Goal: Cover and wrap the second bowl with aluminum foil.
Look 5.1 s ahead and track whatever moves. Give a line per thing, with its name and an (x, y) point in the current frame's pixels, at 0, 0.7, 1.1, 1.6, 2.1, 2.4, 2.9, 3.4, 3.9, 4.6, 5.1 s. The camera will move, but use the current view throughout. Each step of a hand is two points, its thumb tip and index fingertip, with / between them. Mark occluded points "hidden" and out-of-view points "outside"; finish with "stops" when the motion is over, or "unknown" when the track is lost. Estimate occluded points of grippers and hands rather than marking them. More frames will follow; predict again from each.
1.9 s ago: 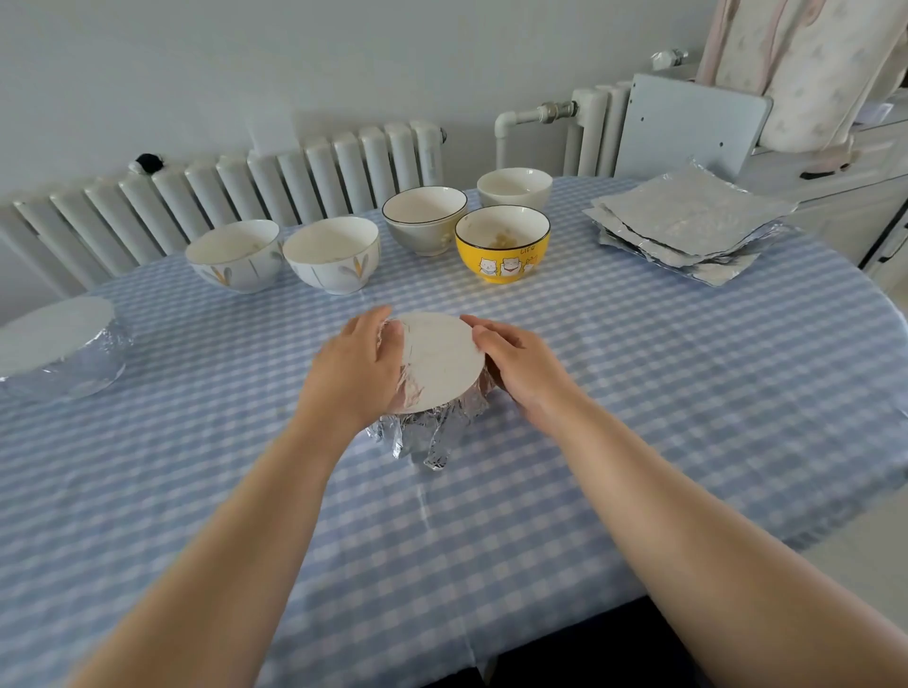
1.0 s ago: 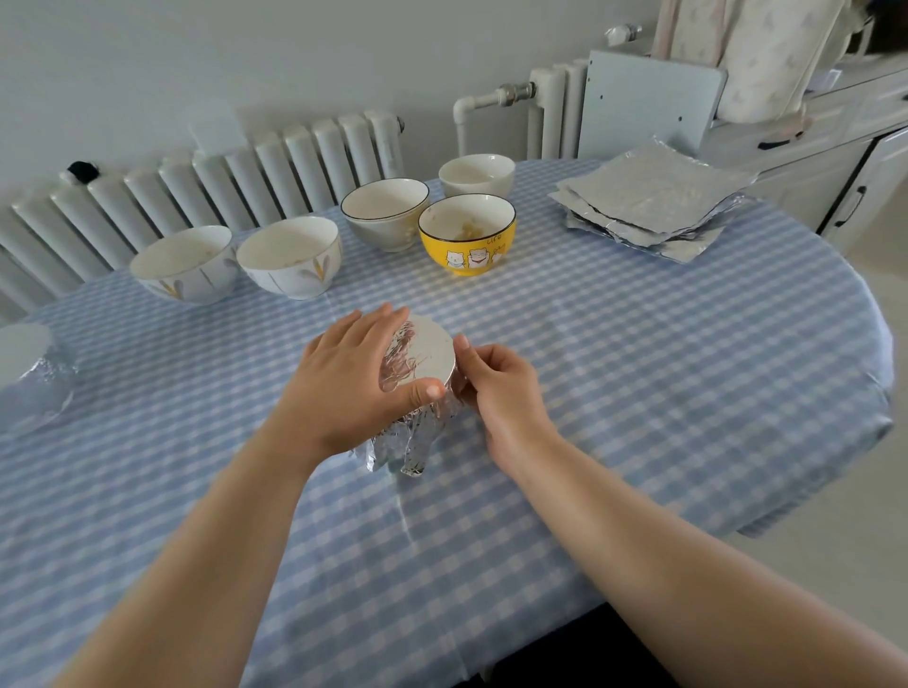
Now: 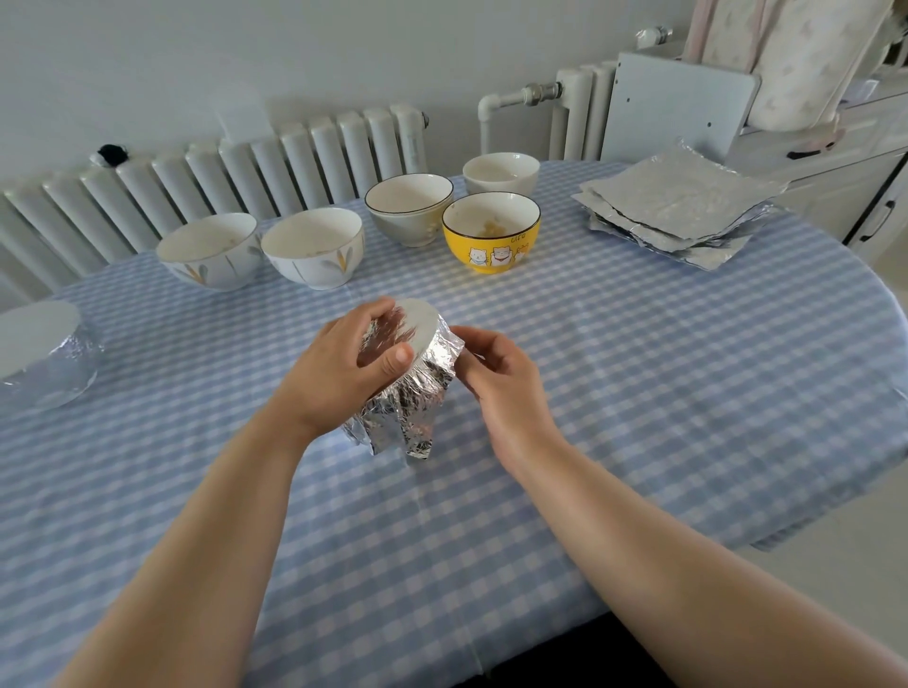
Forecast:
small foil-covered bowl: (400, 369) (424, 378) (424, 378) (425, 380) (424, 378) (425, 377) (426, 379) (425, 380) (427, 380) (417, 371) (419, 371)
left hand: (415, 345)/(396, 298) (453, 365)/(413, 300) (467, 370)/(422, 299) (469, 370)/(423, 300) (469, 368)/(422, 297) (469, 366)/(421, 296) (470, 367)/(421, 297) (466, 365)/(420, 296) (469, 362)/(419, 294) (459, 327)/(392, 296) (459, 326)/(391, 294)
right hand: (445, 349)/(447, 336) (512, 336)/(479, 337) (481, 338)/(480, 366) (479, 336)/(470, 359) (483, 337)/(484, 366) (484, 355)/(496, 332) (493, 383)/(476, 355) (494, 390)/(455, 341) (484, 349)/(480, 362) (464, 318)/(468, 347) (475, 335)/(468, 354)

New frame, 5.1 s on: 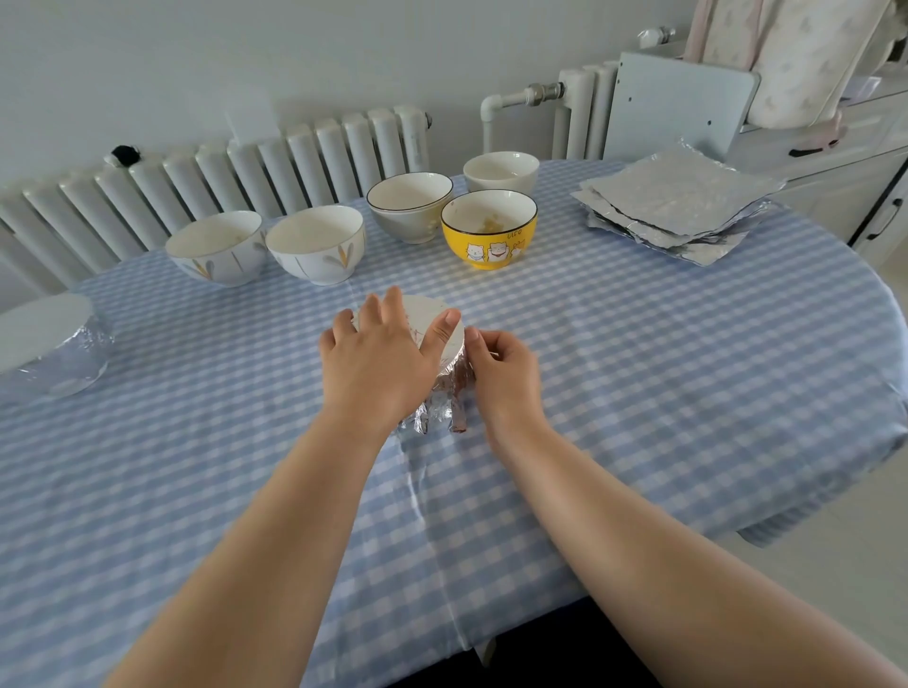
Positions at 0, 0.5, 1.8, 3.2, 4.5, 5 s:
small foil-covered bowl: (414, 360) (413, 361) (416, 364) (409, 364) (408, 356) (397, 353)
left hand: (451, 315)/(389, 286) (450, 316)/(391, 288) (451, 370)/(418, 295) (456, 369)/(409, 284) (444, 307)/(391, 286) (418, 306)/(373, 285)
right hand: (470, 326)/(463, 344) (462, 333)/(451, 349) (438, 319)/(447, 319) (448, 342)/(449, 338) (454, 316)/(434, 330) (438, 306)/(439, 325)

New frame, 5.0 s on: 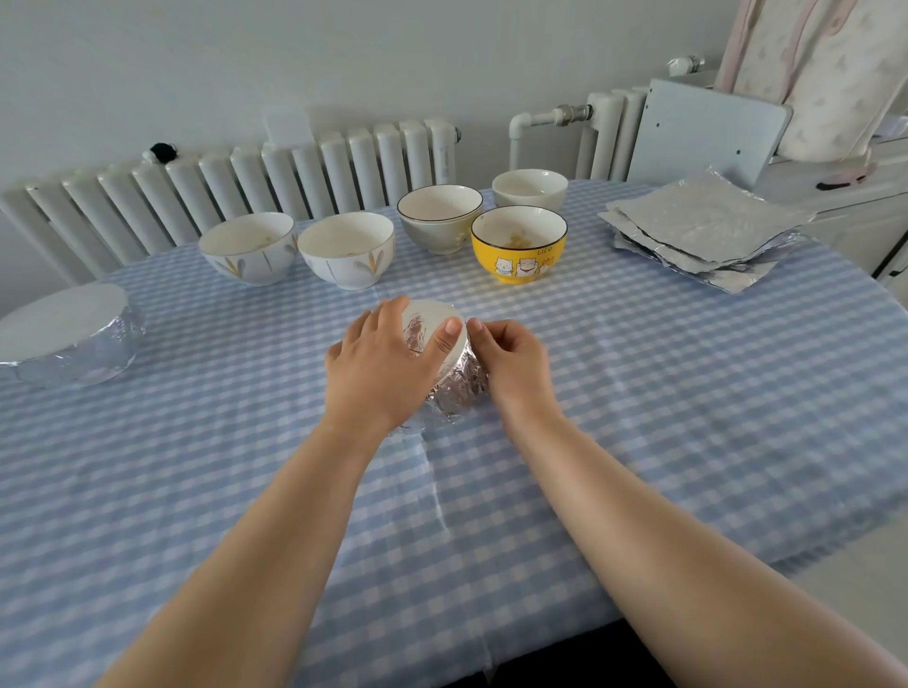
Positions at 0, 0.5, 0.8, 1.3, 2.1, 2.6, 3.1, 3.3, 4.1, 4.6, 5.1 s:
left hand: (454, 318)/(405, 294) (440, 316)/(396, 294) (431, 313)/(393, 293) (443, 321)/(397, 294) (443, 315)/(389, 297) (421, 311)/(383, 296) (415, 322)/(385, 294) (429, 323)/(393, 292) (451, 326)/(416, 292) (465, 315)/(417, 288) (461, 320)/(399, 291)
right hand: (469, 318)/(468, 337) (466, 318)/(454, 333) (456, 326)/(458, 337) (465, 321)/(461, 337) (453, 344)/(452, 350) (446, 360)/(439, 348) (515, 311)/(494, 294) (454, 335)/(456, 302) (493, 310)/(466, 327) (520, 317)/(493, 326) (489, 316)/(456, 342)

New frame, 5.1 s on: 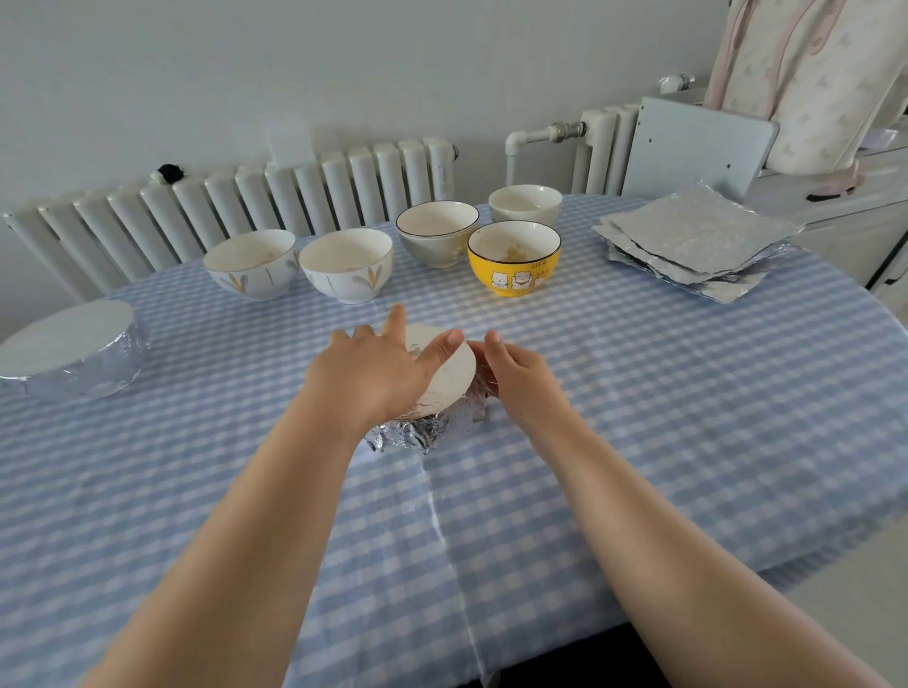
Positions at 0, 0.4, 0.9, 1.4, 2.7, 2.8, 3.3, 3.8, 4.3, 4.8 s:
small foil-covered bowl: (423, 384) (421, 389) (421, 389) (423, 387) (397, 382) (395, 381) (393, 380) (397, 380) (420, 382) (424, 389)
left hand: (455, 332)/(397, 305) (478, 404)/(440, 311) (480, 398)/(440, 312) (480, 396)/(436, 306) (438, 368)/(395, 300) (436, 367)/(392, 300) (431, 364)/(384, 299) (433, 364)/(387, 299) (452, 329)/(423, 314) (461, 428)/(402, 319)
right hand: (484, 328)/(452, 354) (463, 346)/(466, 364) (474, 343)/(474, 369) (473, 349)/(468, 368) (434, 340)/(439, 356) (430, 334)/(438, 352) (439, 338)/(444, 349) (460, 359)/(446, 343) (451, 360)/(469, 363) (453, 339)/(457, 359)

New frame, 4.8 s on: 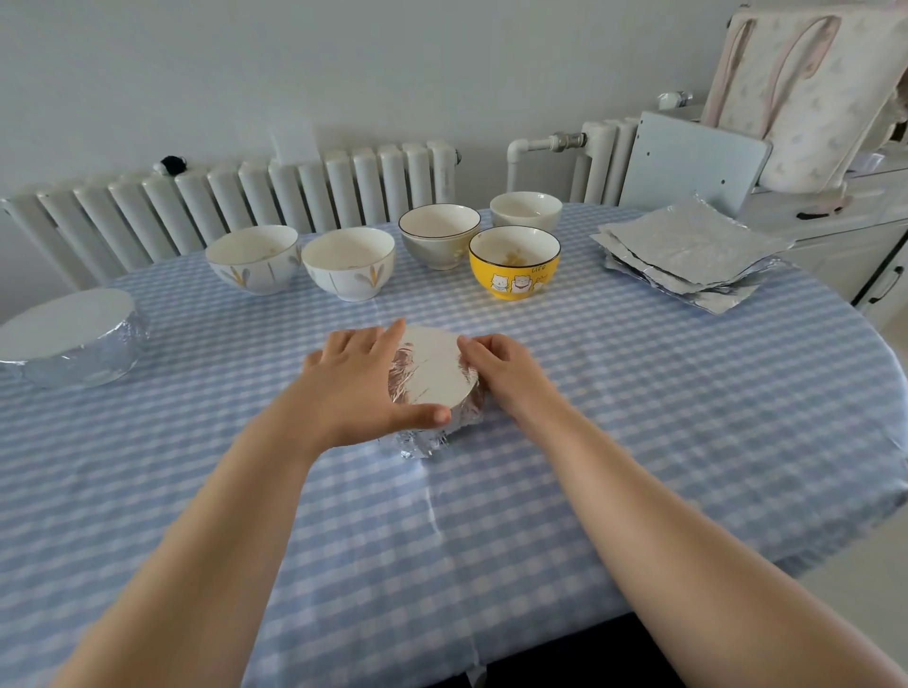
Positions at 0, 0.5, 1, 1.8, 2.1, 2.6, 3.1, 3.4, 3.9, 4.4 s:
small foil-covered bowl: (424, 386) (424, 387) (407, 382) (412, 383) (410, 380) (410, 380) (398, 375) (391, 375) (390, 373) (399, 373)
left hand: (462, 423)/(405, 316) (456, 422)/(419, 316) (433, 410)/(386, 314) (437, 405)/(389, 311) (436, 405)/(388, 311) (433, 400)/(385, 311) (426, 381)/(371, 309) (413, 375)/(363, 313) (413, 371)/(356, 315) (420, 372)/(363, 313)
right hand: (454, 337)/(457, 358) (463, 339)/(456, 352) (451, 326)/(450, 355) (446, 361)/(458, 338) (441, 362)/(447, 343) (451, 361)/(443, 345) (430, 331)/(434, 340) (433, 325)/(428, 347) (431, 330)/(427, 341) (442, 351)/(441, 337)

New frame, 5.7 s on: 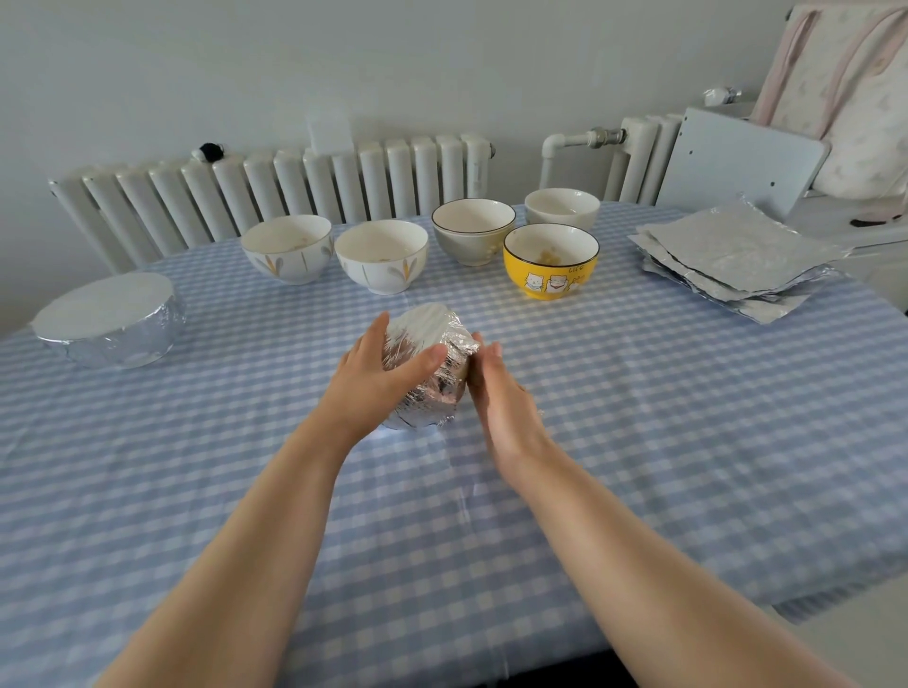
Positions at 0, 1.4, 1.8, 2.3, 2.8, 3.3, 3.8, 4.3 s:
small foil-covered bowl: (421, 366) (438, 370) (432, 368) (429, 367) (456, 373) stops
left hand: (448, 348)/(391, 309) (478, 361)/(403, 303) (477, 360)/(402, 312) (472, 357)/(397, 316) (492, 341)/(435, 302) (507, 380)/(447, 305) (501, 382)/(444, 304) (503, 394)/(453, 308)
right hand: (481, 338)/(439, 341) (489, 329)/(492, 356) (472, 336)/(472, 322) (483, 336)/(468, 321) (510, 348)/(501, 357) (513, 336)/(502, 352) (519, 351)/(511, 380) (527, 368)/(515, 359)

